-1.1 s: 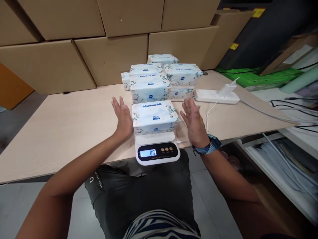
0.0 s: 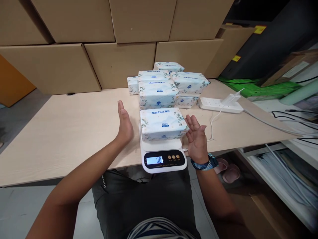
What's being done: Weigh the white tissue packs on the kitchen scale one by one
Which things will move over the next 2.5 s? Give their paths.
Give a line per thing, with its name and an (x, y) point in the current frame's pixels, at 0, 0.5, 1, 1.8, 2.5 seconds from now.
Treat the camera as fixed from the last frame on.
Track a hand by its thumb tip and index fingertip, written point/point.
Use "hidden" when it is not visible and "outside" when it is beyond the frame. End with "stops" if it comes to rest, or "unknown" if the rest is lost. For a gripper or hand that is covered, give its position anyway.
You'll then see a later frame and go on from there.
white floral tissue pack: (163, 124) (163, 124) (163, 124) (163, 124) (204, 150)
left hand: (120, 109)/(120, 98) (121, 110)/(122, 98) (122, 110)/(123, 99) (123, 112)/(128, 99) (161, 199)/(165, 147)

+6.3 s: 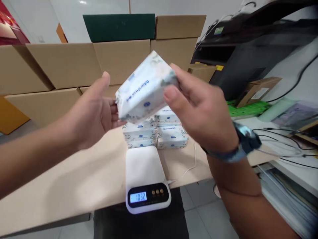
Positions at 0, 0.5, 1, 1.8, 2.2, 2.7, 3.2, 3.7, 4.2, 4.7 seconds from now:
white floral tissue pack: (147, 88) (149, 161) (146, 157) (148, 154) stops
left hand: (105, 72)/(134, 93) (118, 161)/(131, 152) (112, 150)/(121, 146) (120, 135)/(126, 149) (119, 136)/(136, 146) (126, 127)/(146, 137) (127, 126)/(146, 137) (114, 139)/(131, 133) (116, 160)/(125, 139) (120, 169)/(123, 141)
right hand: (162, 90)/(160, 73) (161, 171)/(169, 147) (161, 160)/(160, 144) (168, 148)/(164, 151) (161, 143)/(163, 147) (161, 140)/(160, 144) (163, 141)/(161, 144) (163, 137)/(167, 145) (171, 141)/(172, 157) (172, 143)/(171, 159)

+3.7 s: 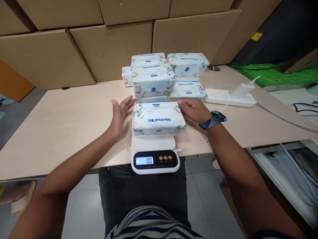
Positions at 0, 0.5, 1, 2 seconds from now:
left hand: (112, 98)/(135, 96) (116, 122)/(126, 100) (120, 131)/(125, 102) (148, 145)/(129, 105)
right hand: (175, 101)/(177, 113) (188, 101)/(183, 124) (191, 103)/(182, 127) (168, 143)/(171, 98)

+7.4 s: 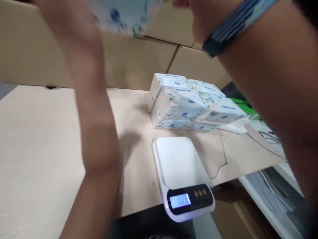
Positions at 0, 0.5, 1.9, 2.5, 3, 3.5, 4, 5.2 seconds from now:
white floral tissue pack: hidden (190, 117) (197, 148) (197, 148) (154, 106) (122, 111) (135, 115) (137, 115)

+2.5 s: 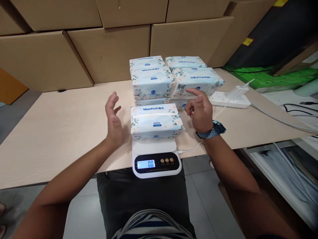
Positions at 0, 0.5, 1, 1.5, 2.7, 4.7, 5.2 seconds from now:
white floral tissue pack: (156, 121) (92, 88) (108, 101) (119, 103) (118, 103) (115, 101) (115, 101)
white floral tissue pack: hidden hidden hidden hidden hidden (156, 38) (159, 66)
left hand: (111, 118)/(118, 95) (44, 77)/(50, 57) (98, 95)/(89, 91) (107, 96)/(107, 95) (92, 91)/(110, 92) (114, 30)/(120, 44) (158, 55)/(157, 64)
right hand: (199, 98)/(179, 96) (108, 111)/(109, 78) (116, 123)/(110, 120) (224, 70)/(209, 75) (190, 82)/(180, 84) (210, 2)/(198, 16) unknown

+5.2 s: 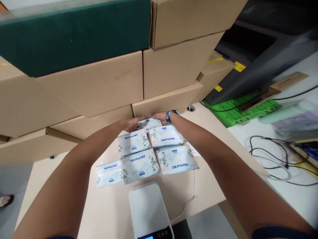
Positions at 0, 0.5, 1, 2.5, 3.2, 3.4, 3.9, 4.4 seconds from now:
white floral tissue pack: (150, 124) (158, 110) outside (156, 204) (156, 204) (156, 204) (144, 223) (74, 177)
left hand: (147, 117)/(147, 125) (136, 90)/(145, 107) outside/(131, 231) unknown

